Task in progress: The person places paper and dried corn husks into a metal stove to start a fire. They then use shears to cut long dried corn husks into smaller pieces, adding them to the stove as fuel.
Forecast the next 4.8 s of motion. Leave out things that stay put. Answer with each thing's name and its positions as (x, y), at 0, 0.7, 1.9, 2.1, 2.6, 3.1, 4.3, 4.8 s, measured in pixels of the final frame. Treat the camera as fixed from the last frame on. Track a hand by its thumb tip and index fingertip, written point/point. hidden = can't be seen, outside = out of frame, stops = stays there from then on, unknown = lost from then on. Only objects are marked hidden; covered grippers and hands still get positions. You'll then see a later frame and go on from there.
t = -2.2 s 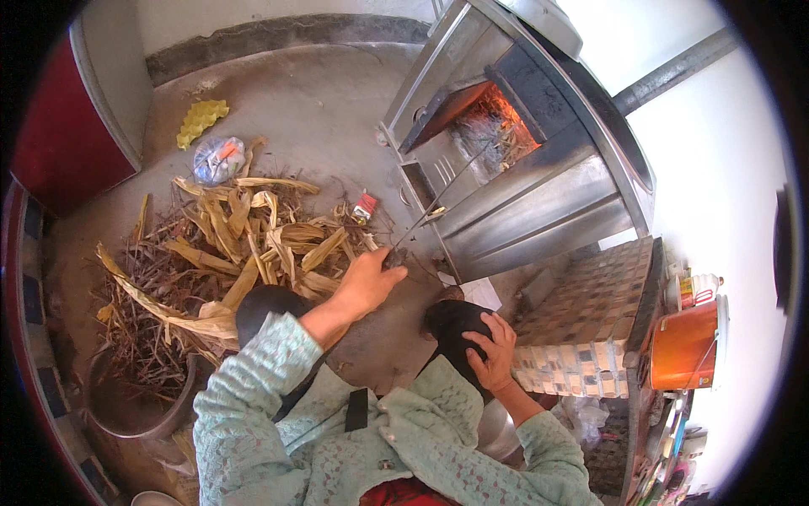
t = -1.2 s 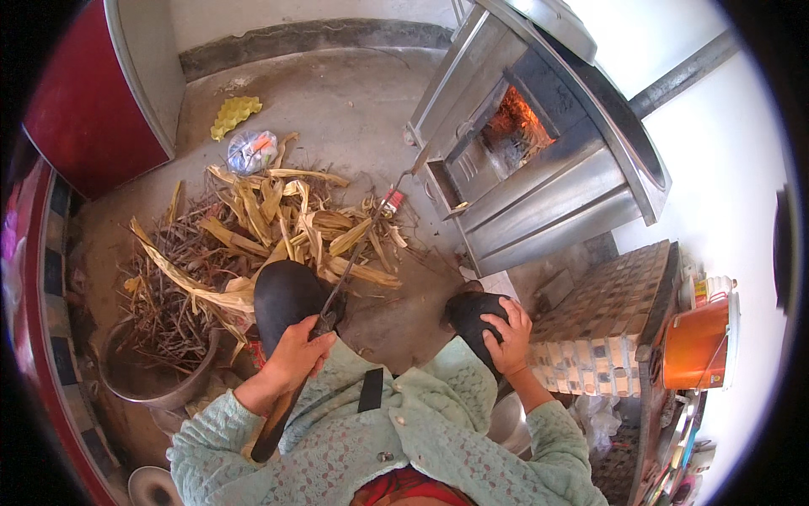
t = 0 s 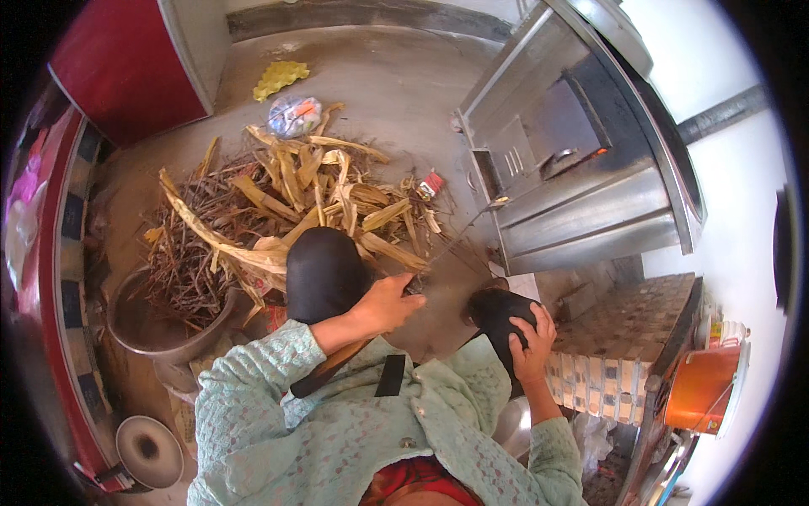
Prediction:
long-handled metal fire shovel: (423, 269) (381, 255) (316, 228) (327, 224) (342, 251) (342, 250) (398, 237) (395, 240)
left hand: (423, 299)/(412, 292) (383, 289)/(383, 274) (311, 278)/(300, 259) (320, 274)/(311, 258) (336, 265)/(335, 259) (336, 260)/(332, 266) (365, 247)/(358, 247) (362, 247)/(357, 249)

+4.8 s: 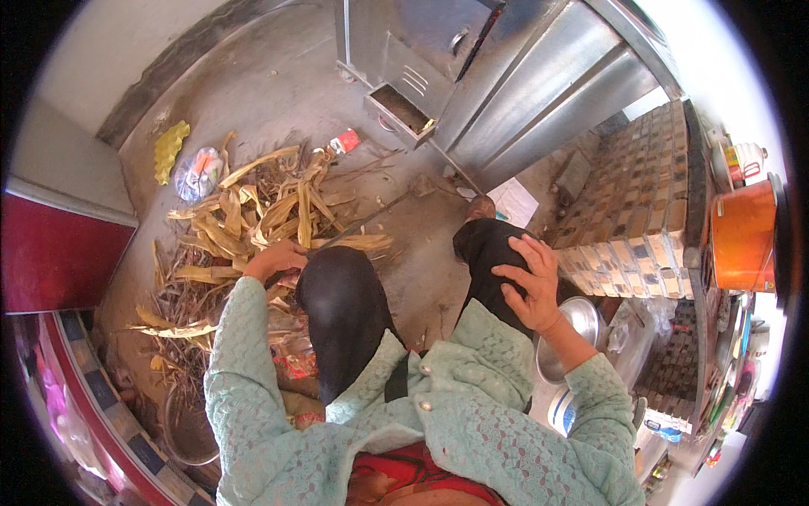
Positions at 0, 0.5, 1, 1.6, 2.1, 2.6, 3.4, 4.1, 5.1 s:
long-handled metal fire shovel: (339, 237) (348, 232) (245, 282) (314, 224) (245, 259) (271, 272) (306, 235) (280, 261) (253, 283)
pile of dried corn husks: (262, 213) (262, 213) (256, 227) (254, 215) (255, 224) (258, 224) (256, 225) (257, 226) (250, 234)
left hand: (311, 265)/(310, 268) (321, 255)/(321, 249) (222, 316)/(216, 306) (301, 247)/(291, 241) (232, 289)/(228, 289) (253, 293)/(252, 283) (283, 262)/(277, 249) (266, 287)/(260, 276) (223, 323)/(218, 310)

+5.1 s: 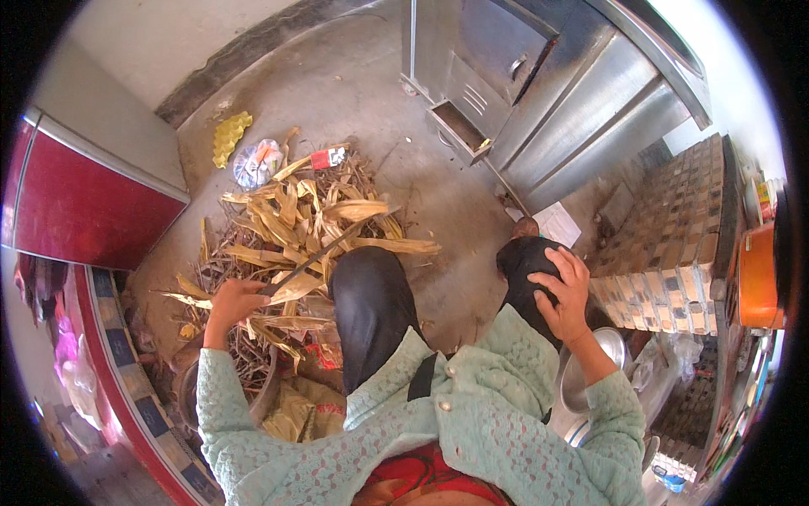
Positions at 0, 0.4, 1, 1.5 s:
long-handled metal fire shovel: (303, 267) (356, 206) (305, 263) (343, 280)
pile of dried corn husks: (307, 221) (306, 213) (299, 224) (292, 237)
left hand: (267, 299)/(263, 287) (341, 229)/(335, 218) (299, 291)/(293, 283) (333, 305)/(326, 294)

